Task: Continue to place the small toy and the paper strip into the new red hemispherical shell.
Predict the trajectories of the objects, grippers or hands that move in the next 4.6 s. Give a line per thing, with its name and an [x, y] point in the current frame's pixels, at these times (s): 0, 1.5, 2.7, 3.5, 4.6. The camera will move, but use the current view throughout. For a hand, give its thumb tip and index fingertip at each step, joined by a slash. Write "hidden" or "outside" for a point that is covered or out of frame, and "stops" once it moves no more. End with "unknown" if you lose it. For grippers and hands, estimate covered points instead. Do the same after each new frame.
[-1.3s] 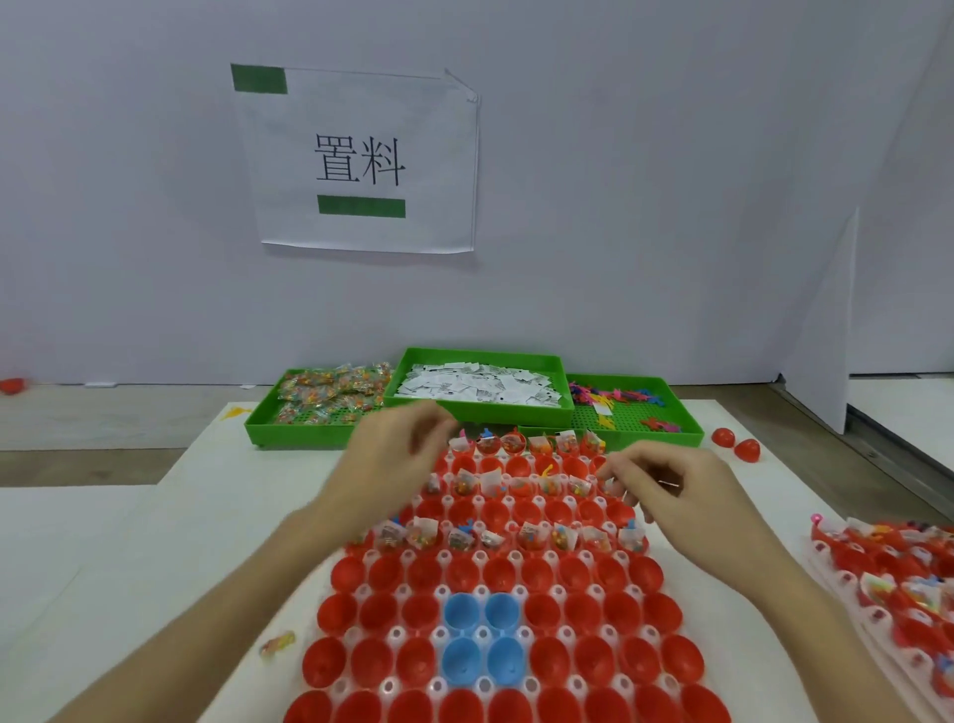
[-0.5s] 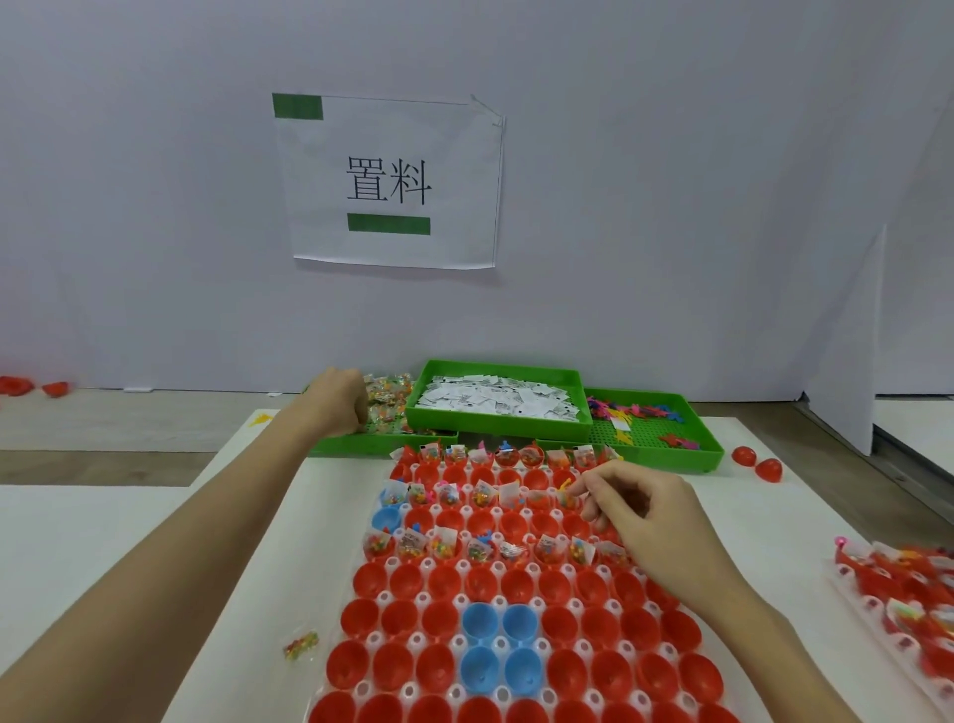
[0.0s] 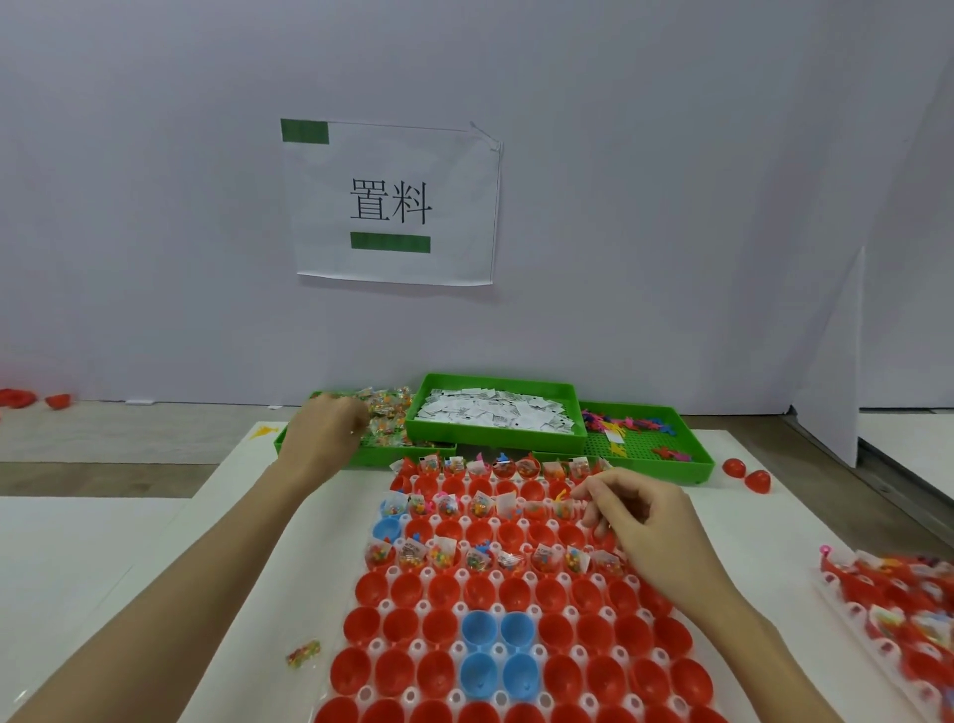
small clear packet of colorful pieces: hidden [452, 511] [450, 528] [444, 533] [456, 534]
white paper strip: hidden [559, 412] [450, 523] [451, 532] [465, 534]
left hand: [350, 425]/[359, 417] [434, 514]/[433, 502] [447, 540]/[446, 506] [445, 543]/[445, 515] [451, 544]/[455, 518]
right hand: [591, 485]/[574, 497] [558, 406]/[549, 406] [493, 491]/[479, 480] [652, 443]/[641, 413] [568, 440]/[568, 433]

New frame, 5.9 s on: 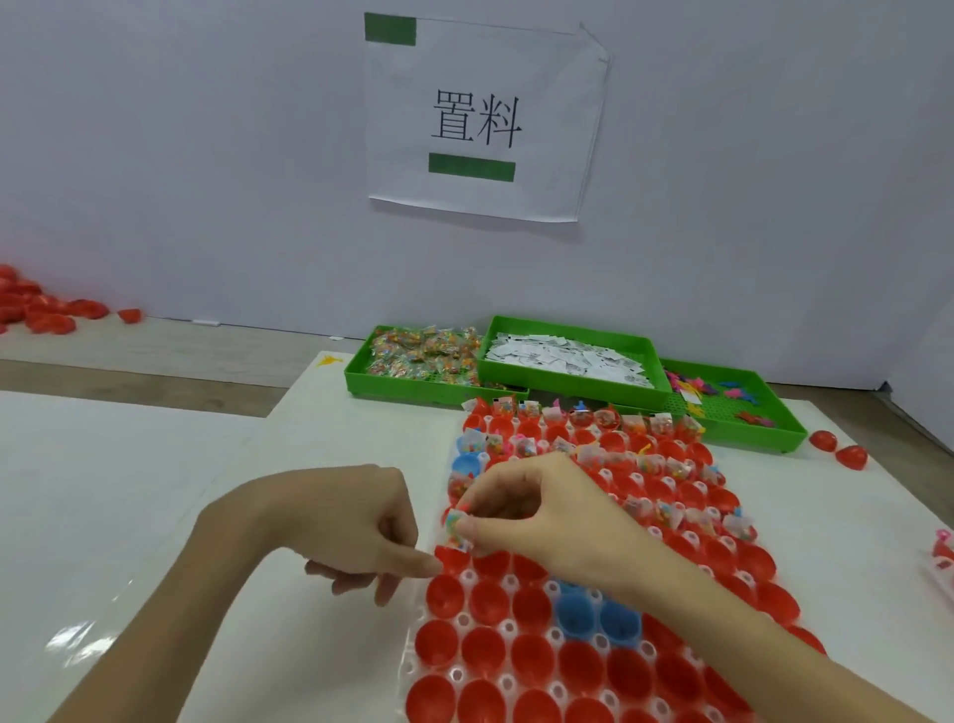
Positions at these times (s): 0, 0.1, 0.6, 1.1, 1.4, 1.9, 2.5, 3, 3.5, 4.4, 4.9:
small clear packet of colorful pieces: [455, 525] [451, 536] [445, 552] [439, 552] [440, 553] [456, 551] stops
white paper strip: [452, 520] [448, 530] hidden hidden hidden hidden [458, 546] stops
small clear packet of colorful pieces: hidden hidden hidden hidden hidden hidden hidden hidden [496, 405] [514, 453] [514, 457]
left hand: [439, 564]/[378, 596] [441, 561]/[379, 593] [450, 584]/[375, 613] [453, 584]/[382, 615] [452, 583]/[383, 611] [456, 536]/[391, 575] [432, 359]/[421, 372] [429, 374]/[421, 374] [497, 405]/[499, 396] [510, 450]/[518, 441] [512, 453]/[519, 443]
right hand: [457, 524]/[462, 519] [451, 537]/[456, 530] [446, 549]/[439, 542] [442, 540]/[438, 529] [445, 551]/[458, 532] [573, 454]/[560, 469] [691, 438]/[666, 409] [726, 455]/[725, 470] [707, 431]/[669, 431] [611, 381]/[615, 379] [631, 347]/[632, 349]

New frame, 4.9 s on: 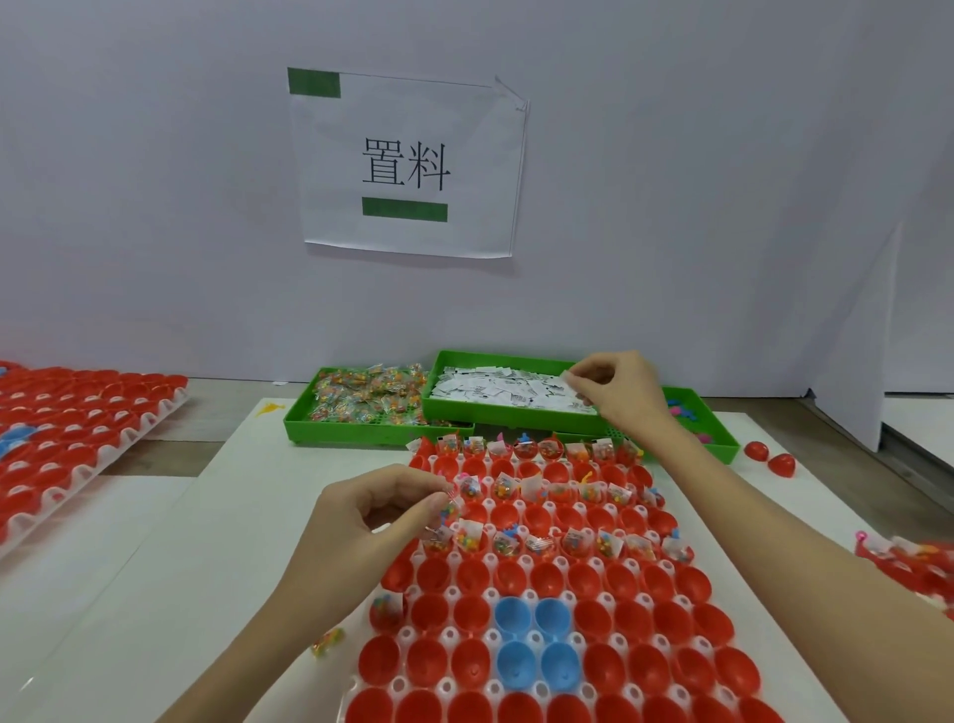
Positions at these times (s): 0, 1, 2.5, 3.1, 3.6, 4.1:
small clear packet of colorful pieces: [446, 504] [494, 540] [481, 530] [491, 536] [477, 536] [465, 542]
white paper strip: [568, 380] [505, 535] [486, 528] [496, 535] [479, 529] [470, 530]
small pink toy: hidden hidden [652, 417] [518, 509] hidden hidden
left hand: [443, 500]/[451, 488] [482, 545]/[486, 522] [469, 540]/[474, 513] [478, 537]/[483, 517] [466, 532]/[475, 507] [460, 536]/[459, 508]
right hand: [568, 376]/[569, 378] [538, 514]/[517, 507] [658, 412]/[659, 404] [520, 499]/[498, 485] [482, 523]/[477, 515] [472, 549]/[469, 518]

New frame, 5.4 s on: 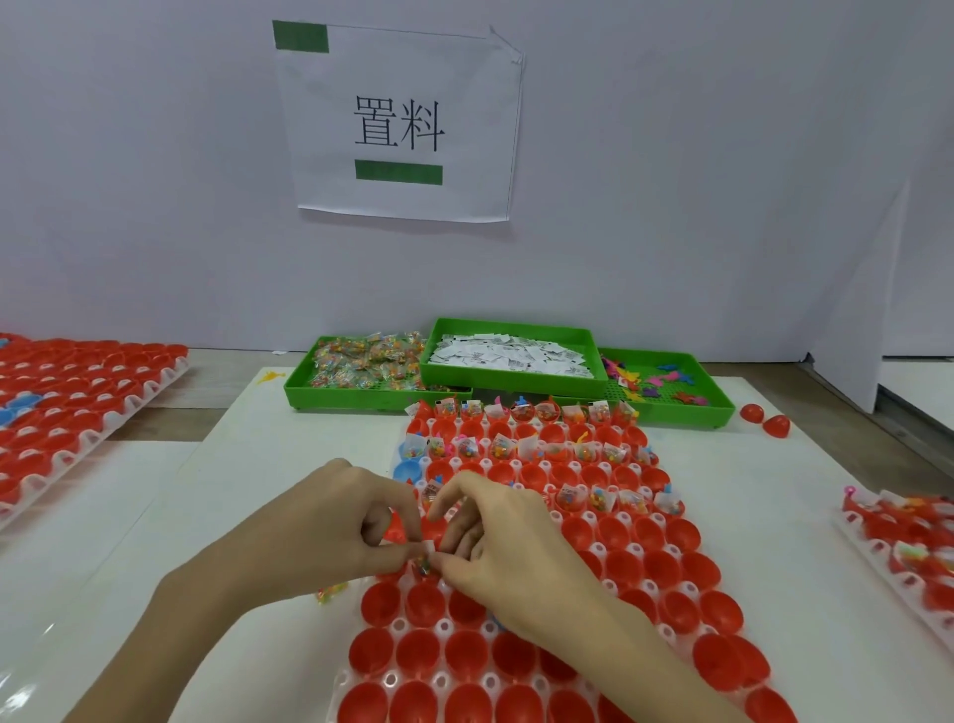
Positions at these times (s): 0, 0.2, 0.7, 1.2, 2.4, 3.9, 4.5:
small clear packet of colorful pieces: hidden hidden hidden hidden [368, 363] [465, 478] [470, 482]
left hand: [427, 552]/[410, 550] [415, 553]/[409, 551] [416, 550]/[414, 553] [432, 556]/[428, 549] [363, 373]/[367, 373] [458, 485]/[474, 466] [468, 481]/[475, 468]
right hand: [430, 552]/[430, 530] [430, 555]/[428, 553] [487, 542]/[430, 565] [534, 514]/[455, 534] [616, 442]/[573, 443] [557, 373]/[576, 373] [576, 365]/[577, 359]

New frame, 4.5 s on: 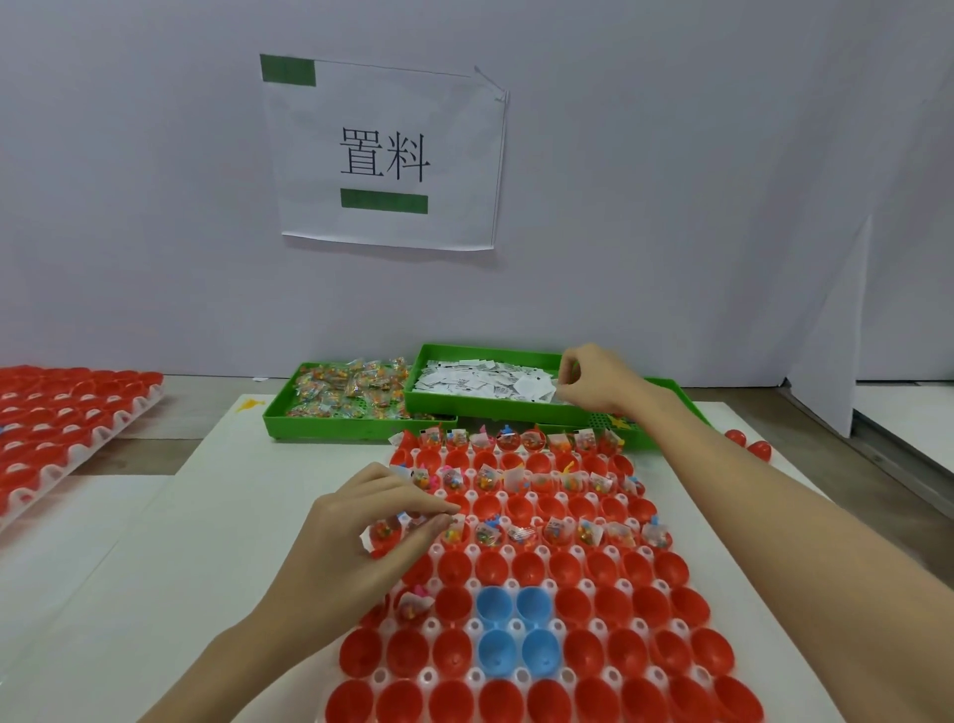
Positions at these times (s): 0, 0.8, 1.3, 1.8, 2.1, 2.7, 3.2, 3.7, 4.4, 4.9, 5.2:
small clear packet of colorful pieces: [455, 520] [447, 519] [477, 540] [478, 551] [468, 550] [454, 550] [452, 538] [452, 534] [467, 553] stops
white paper strip: [558, 394] [527, 399] [471, 536] [472, 529] [465, 527] [457, 523] [456, 526] [456, 524] [470, 539] [470, 544] [469, 548]
small red toy: hidden hidden hidden hidden hidden hidden hidden [622, 408] [465, 522] [481, 536] hidden
left hand: [452, 519]/[460, 505] [441, 514]/[438, 505] [473, 554]/[468, 507] [473, 546]/[458, 541] [471, 543]/[454, 543] [467, 539]/[449, 542] [459, 541]/[450, 536] [451, 536]/[440, 530] [470, 543]/[463, 537] [469, 542]/[470, 529] [460, 526]/[468, 519]
right hand: [561, 392]/[562, 387] [531, 391]/[530, 389] [480, 525]/[457, 518] [547, 433]/[537, 435] [626, 389]/[613, 384] [621, 415]/[624, 414] [636, 404]/[634, 397] [630, 410]/[623, 400] [486, 528]/[473, 515] [481, 554]/[467, 521] [471, 551]/[463, 527]

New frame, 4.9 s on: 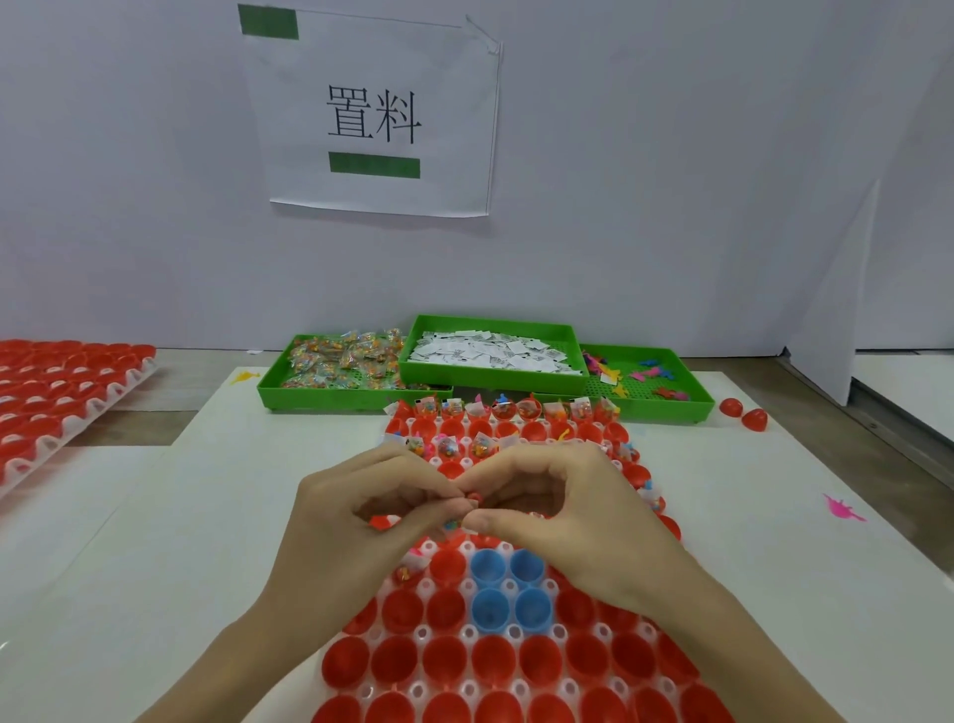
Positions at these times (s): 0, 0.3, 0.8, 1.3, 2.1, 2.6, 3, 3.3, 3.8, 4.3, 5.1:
small clear packet of colorful pieces: [464, 516] [458, 519] [444, 565] [440, 571] [441, 571] [447, 569] stops
white paper strip: [461, 505] [461, 508] [445, 553] hidden hidden hidden [454, 559] stops
small clear packet of colorful pieces: hidden hidden hidden hidden hidden hidden hidden hidden [359, 351] [412, 438] [421, 448]
left hand: [461, 503]/[462, 491] [451, 488]/[459, 481] [458, 629]/[454, 634] [457, 631]/[454, 641] [452, 623]/[454, 625] [381, 403]/[387, 414] [358, 373]/[371, 371] [377, 380]/[363, 400] [353, 361]/[361, 353] [416, 458]/[412, 446] [417, 473]/[417, 433]
right hand: [473, 515]/[459, 484] [463, 513]/[455, 490] [446, 556]/[439, 543] [445, 559]/[434, 559] [438, 554]/[424, 558] [447, 553]/[437, 542] [469, 517]/[442, 513] [491, 489]/[466, 493] [497, 486]/[470, 492] [569, 393]/[544, 392] [546, 366]/[553, 353]

